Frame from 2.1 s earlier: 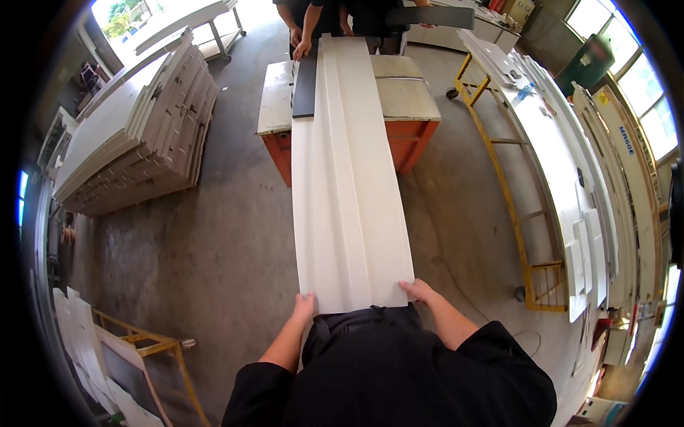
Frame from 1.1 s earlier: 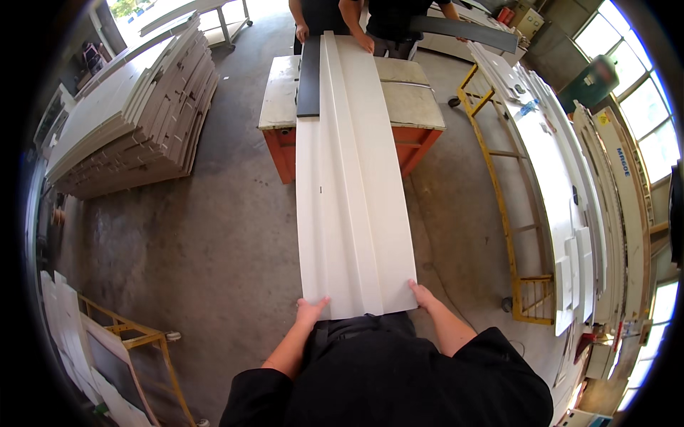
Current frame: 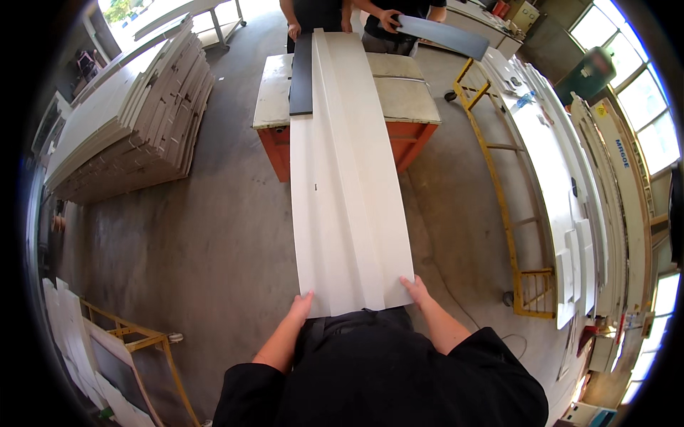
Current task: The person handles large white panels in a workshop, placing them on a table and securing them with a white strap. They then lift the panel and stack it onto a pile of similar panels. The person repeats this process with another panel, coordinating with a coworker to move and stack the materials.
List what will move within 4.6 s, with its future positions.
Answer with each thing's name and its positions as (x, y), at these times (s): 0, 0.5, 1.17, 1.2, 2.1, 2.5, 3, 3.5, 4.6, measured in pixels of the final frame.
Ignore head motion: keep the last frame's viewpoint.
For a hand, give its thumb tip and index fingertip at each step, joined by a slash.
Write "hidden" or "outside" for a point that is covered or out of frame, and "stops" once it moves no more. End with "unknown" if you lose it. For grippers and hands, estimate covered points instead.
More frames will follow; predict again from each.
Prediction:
dark gray narrow board: hidden (326, 154) (306, 220) (306, 221) (307, 232) (306, 228) (305, 228) (304, 227) (298, 239)
left hand: (311, 290)/(305, 298) (278, 220)/(284, 225) (322, 248)/(290, 233) (321, 248)/(290, 233) (306, 278)/(298, 271) (305, 276)/(294, 264) (301, 283)/(311, 290) (300, 285)/(308, 295) (293, 294)/(298, 302)
right hand: (401, 277)/(407, 276) (400, 278)/(408, 280) (400, 280)/(407, 282) (400, 279)/(408, 281) (403, 278)/(409, 281) (401, 278)/(407, 281) (401, 278)/(408, 282) (400, 277)/(399, 283) (392, 288)/(395, 292)

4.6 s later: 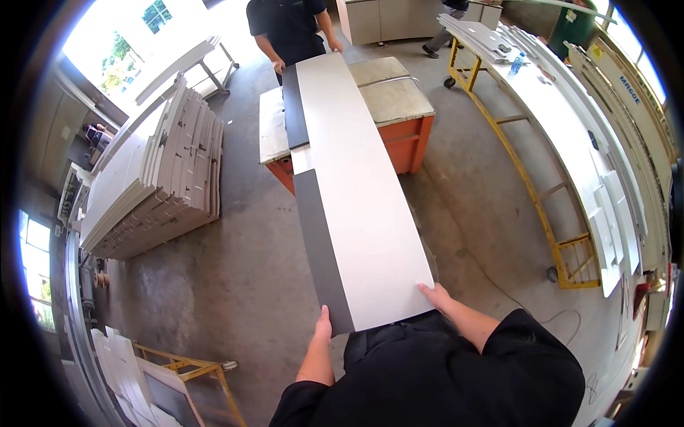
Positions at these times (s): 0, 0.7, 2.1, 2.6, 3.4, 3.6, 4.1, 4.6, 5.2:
stack of long white panels: (354, 187) (359, 200) (362, 206) (358, 211) (362, 213) (367, 212) (362, 213) stops
dark gray narrow board: (318, 253) (326, 265) (329, 272) stops
left hand: (324, 305)/(332, 312) (330, 320)/(339, 325) (335, 327)/(343, 332) (329, 334)/(337, 338) (333, 329)/(344, 335) stops
right hand: (419, 285)/(425, 289) (425, 300)/(428, 303) (429, 305)/(431, 308) stops

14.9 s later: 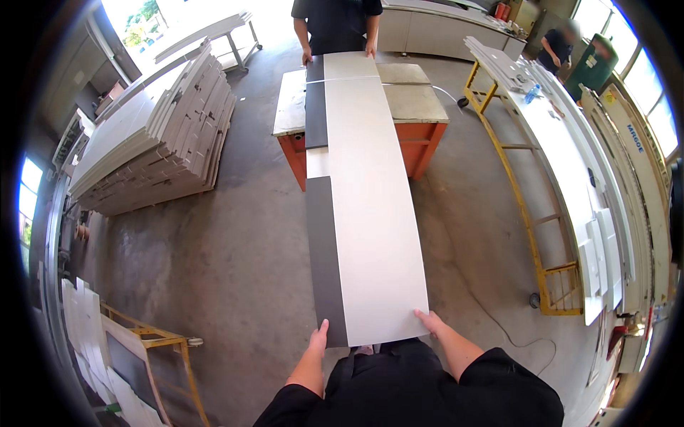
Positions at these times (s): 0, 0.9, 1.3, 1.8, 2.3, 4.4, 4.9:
stack of long white panels: (366, 196) (369, 146) (358, 116) (354, 102) (355, 96) (337, 57) (336, 57)
dark gray narrow board: (324, 260) (322, 206) (331, 181) (324, 161) (322, 154) (315, 84) (316, 83)
left hand: (323, 318)/(325, 326) (322, 265)/(326, 278) (329, 231)/(331, 248) (323, 206)/(326, 224) (324, 200)/(327, 217) (301, 120)/(295, 126) (311, 103)/(308, 109)
right hand: (414, 310)/(417, 314) (418, 259)/(418, 268) (421, 219)/(423, 230) (414, 202)/(415, 216) (410, 190)/(412, 204) (382, 111)/(386, 106) (381, 102)/(387, 101)

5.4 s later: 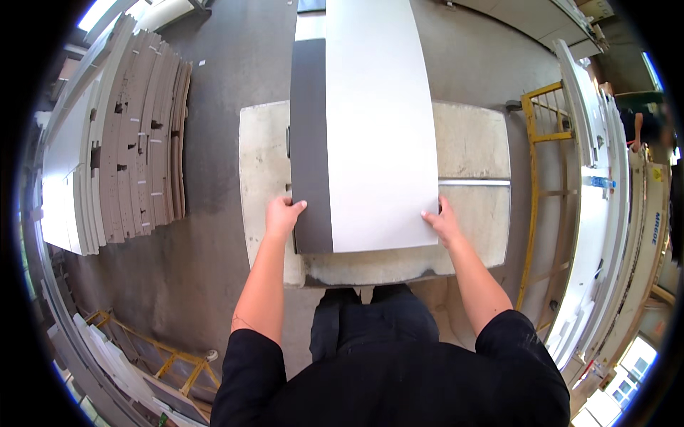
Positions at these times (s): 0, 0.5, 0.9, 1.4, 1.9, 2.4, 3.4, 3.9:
stack of long white panels: (362, 64) (367, 79) (372, 87) (368, 80) stops
white plastic strap: (481, 183) (481, 183) (481, 183) (467, 181) (480, 179) (624, 50) (398, 170) (423, 181)
left hand: (303, 203)/(297, 204) (333, 248)/(327, 214) (322, 253)/(325, 217) (333, 260)/(332, 232) (351, 292)/(344, 280) (330, 232)/(344, 212) (232, 173)/(237, 164) (281, 177)/(283, 168)
right hand: (422, 214)/(431, 196) (421, 214)/(429, 195) (420, 212)/(432, 192) (498, 176)/(508, 178) (533, 180)/(531, 179) (518, 135)/(514, 102) (575, 174)/(573, 152) (575, 186)/(570, 160)

